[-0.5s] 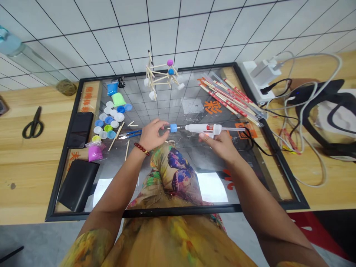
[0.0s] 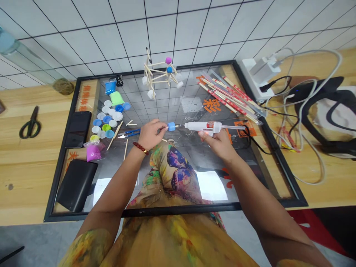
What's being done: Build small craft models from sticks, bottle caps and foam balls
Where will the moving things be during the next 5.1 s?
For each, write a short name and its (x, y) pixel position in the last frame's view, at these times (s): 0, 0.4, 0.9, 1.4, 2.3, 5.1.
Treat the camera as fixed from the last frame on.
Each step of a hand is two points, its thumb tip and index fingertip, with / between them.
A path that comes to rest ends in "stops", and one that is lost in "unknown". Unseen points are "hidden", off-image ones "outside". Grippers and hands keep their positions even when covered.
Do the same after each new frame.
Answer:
white hot glue gun: (206, 127) (204, 127) (204, 128) (207, 127) (223, 126) hidden
blue bottle cap wheel with stick axle: (171, 127) (171, 127) (171, 127) (171, 127) (178, 131) (178, 131)
short wooden stick: (164, 139) (164, 139) (164, 139) (164, 139) (164, 139) (184, 120)
left hand: (166, 128)/(167, 129) (166, 128)/(168, 129) (166, 128)/(168, 129) (165, 129)/(167, 129) (151, 114)/(159, 112) (185, 118)/(178, 120)
right hand: (198, 132)/(197, 132) (195, 133)/(198, 132) (196, 135)/(199, 132) (199, 132)/(202, 129) (214, 129)/(212, 131) unknown

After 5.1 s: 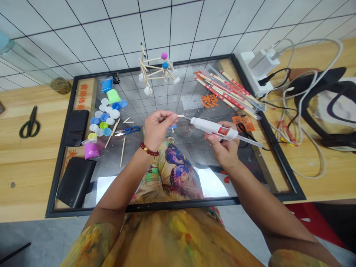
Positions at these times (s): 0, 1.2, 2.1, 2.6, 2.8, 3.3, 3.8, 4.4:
white hot glue gun: hidden (219, 129) (219, 129) (225, 126) (228, 124) (232, 115) stops
left hand: (180, 113)/(174, 116) (181, 114)/(175, 116) (180, 115)/(175, 117) (179, 115)/(174, 116) (178, 114)/(173, 116) (174, 108)/(169, 111) (174, 108)/(171, 111) (177, 114)/(181, 112)

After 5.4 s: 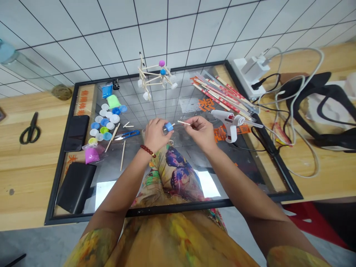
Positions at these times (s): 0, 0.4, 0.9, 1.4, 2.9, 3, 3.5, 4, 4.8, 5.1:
right hand: (182, 125)/(185, 124) (180, 124)/(183, 123) (180, 121)/(185, 120) (176, 121)/(181, 120) (177, 121)/(179, 114) (177, 121)/(179, 114) (179, 119)/(180, 115) (189, 119)/(183, 116) (181, 124)/(179, 125) (181, 124)/(182, 124)

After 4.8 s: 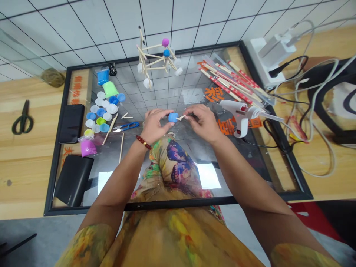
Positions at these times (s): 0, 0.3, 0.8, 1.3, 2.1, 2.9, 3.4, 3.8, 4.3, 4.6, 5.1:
left hand: (173, 124)/(174, 113) (173, 119)/(173, 114) (174, 125)/(177, 117) stops
right hand: (185, 116)/(182, 117) (185, 116)/(186, 116) (184, 120)/(185, 118) (183, 119)/(182, 117) (182, 119)/(180, 117) (183, 117)/(181, 115) (182, 118)/(181, 115) (182, 118)/(181, 112) (182, 118)/(181, 107) (184, 116)/(182, 110) (182, 118)/(182, 111)

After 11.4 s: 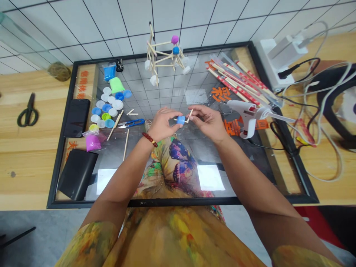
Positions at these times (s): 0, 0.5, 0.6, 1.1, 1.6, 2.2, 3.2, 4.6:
left hand: (181, 125)/(183, 118) (181, 125)/(183, 118) (181, 125)/(183, 118) (181, 125)/(183, 118) (180, 128)/(184, 111) (182, 126)/(183, 116) stops
right hand: (186, 118)/(186, 110) (187, 117)/(186, 109) (187, 117)/(187, 107) (190, 116)/(189, 102) (189, 116)/(189, 106) (189, 116)/(190, 110) stops

